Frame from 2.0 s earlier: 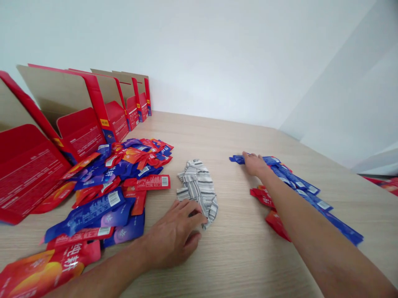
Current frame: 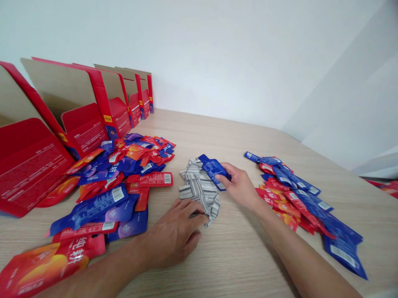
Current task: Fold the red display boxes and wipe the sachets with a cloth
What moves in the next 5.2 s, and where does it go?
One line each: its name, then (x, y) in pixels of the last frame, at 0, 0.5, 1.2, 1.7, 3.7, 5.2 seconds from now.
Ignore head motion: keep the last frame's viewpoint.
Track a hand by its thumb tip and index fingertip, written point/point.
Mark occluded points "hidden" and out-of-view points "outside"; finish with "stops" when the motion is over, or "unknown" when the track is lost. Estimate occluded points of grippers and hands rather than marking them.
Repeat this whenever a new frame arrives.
blue sachet: (214, 171) (192, 183) (208, 177) (213, 162) (94, 164) (94, 164)
blue sachet: (255, 158) (255, 158) (255, 158) (255, 158) (250, 158) (203, 204)
left hand: (195, 232)/(209, 226) (196, 233)/(209, 228) (194, 233)/(209, 227) (196, 235)/(210, 227) (194, 227)/(206, 225) (198, 232)/(204, 234)
right hand: (214, 177)/(209, 169) (198, 196)/(199, 191) (211, 187)/(213, 181) (218, 164)/(215, 163) (245, 155)/(249, 155) (189, 198)/(184, 177)

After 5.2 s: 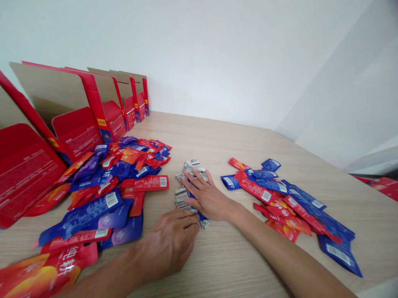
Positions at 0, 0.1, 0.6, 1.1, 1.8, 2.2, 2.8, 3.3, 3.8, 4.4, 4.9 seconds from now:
blue sachet: (200, 207) (199, 202) (202, 193) (208, 183) (195, 190) (198, 183) (198, 187) (179, 178) (123, 163) stops
blue sachet: (231, 182) (231, 182) (231, 182) (231, 182) (231, 182) (231, 182) (231, 182) (231, 182) (231, 182) (230, 181) (208, 178)
left hand: (195, 236)/(201, 238) (195, 236)/(202, 236) (193, 236)/(202, 235) (193, 236)/(202, 237) (202, 253)/(216, 232) (204, 255)/(213, 233) (204, 254)/(214, 232) (206, 258)/(214, 235) (201, 253)/(212, 236) (197, 249)/(214, 234) (200, 249)/(214, 234)
right hand: (186, 201)/(181, 180) (187, 197)/(183, 177) (198, 190)/(195, 173) (211, 189)/(202, 176) (195, 197)/(198, 194) (201, 189)/(201, 190) (203, 194)/(198, 190) (177, 169)/(177, 174) (151, 166)/(150, 166) (234, 188)/(221, 177) (204, 187)/(199, 171)

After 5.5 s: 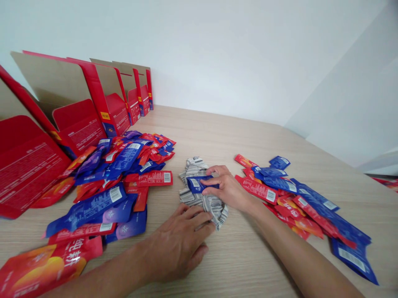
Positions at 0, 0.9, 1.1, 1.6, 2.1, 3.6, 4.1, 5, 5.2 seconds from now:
blue sachet: (201, 184) (209, 176) (205, 184) (203, 179) (211, 177) (103, 158) stops
red and orange sachet: (257, 189) (257, 189) (257, 189) (257, 189) (257, 189) hidden (243, 174) (195, 188) (194, 187)
right hand: (201, 193)/(199, 185) (216, 172)/(212, 170) (207, 184)/(206, 183) (206, 185)/(205, 189) (210, 189)/(208, 181) (220, 188)/(219, 185) (253, 179)/(247, 173) (202, 190)/(203, 194) (198, 196)/(200, 195)

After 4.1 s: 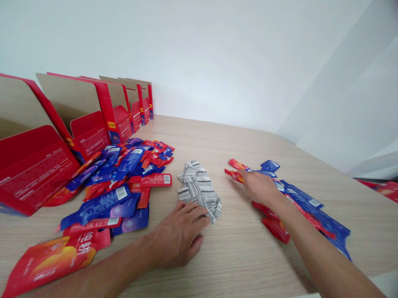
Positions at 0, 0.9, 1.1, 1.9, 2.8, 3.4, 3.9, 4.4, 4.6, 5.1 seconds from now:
red and orange sachet: (236, 175) (192, 187) (192, 186) (204, 177) (197, 183) (207, 175) (215, 164) (128, 156) (116, 163) (116, 163)
right hand: (245, 180)/(240, 175) (199, 190)/(200, 194) (195, 196)/(197, 194) (208, 180)/(208, 185) (201, 185)/(203, 183) (213, 183)/(212, 179) (217, 165)/(216, 169) (128, 158)/(132, 162) (151, 169)/(151, 167) (234, 166)/(238, 164)

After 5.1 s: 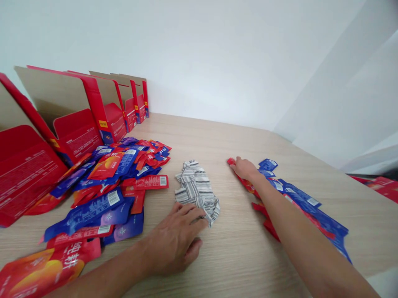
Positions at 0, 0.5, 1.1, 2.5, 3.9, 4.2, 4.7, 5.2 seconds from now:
red and orange sachet: (234, 163) (234, 154) (195, 187) (208, 172) (192, 184) (190, 185) (194, 191) (142, 176)
right hand: (232, 165)/(236, 163) (238, 153)/(237, 152) (197, 186)/(197, 186) (215, 175)/(211, 175) (191, 192)/(184, 183) (191, 195)/(183, 187) (198, 190)/(195, 196) (140, 166)/(140, 168)

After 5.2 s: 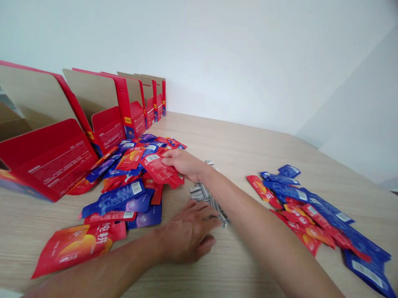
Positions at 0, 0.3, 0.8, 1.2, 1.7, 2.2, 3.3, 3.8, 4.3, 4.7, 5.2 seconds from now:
red and orange sachet: (162, 170) (125, 152) stops
red and orange sachet: (263, 191) (263, 191) (260, 186) (253, 176) (215, 190) (210, 186) (211, 182) (208, 180) (217, 171) (139, 183) (106, 193)
left hand: (212, 241)/(223, 229) (209, 241)/(222, 231) (209, 236)/(224, 230) (209, 236)/(224, 230) (209, 237)/(224, 230) (212, 237)/(225, 229) (209, 235)/(223, 229) (211, 237)/(225, 229) (212, 239)/(222, 230) (212, 241)/(224, 227) (209, 238)/(212, 229)
right hand: (160, 161)/(161, 162) (141, 160)/(144, 156) (252, 183)/(258, 178) (255, 175)/(251, 172) (210, 190)/(213, 188) (206, 194)/(207, 194) (218, 178)/(215, 171) (210, 187)/(211, 187) (229, 179)/(221, 174) (148, 188)/(144, 184) (170, 189)/(164, 177)

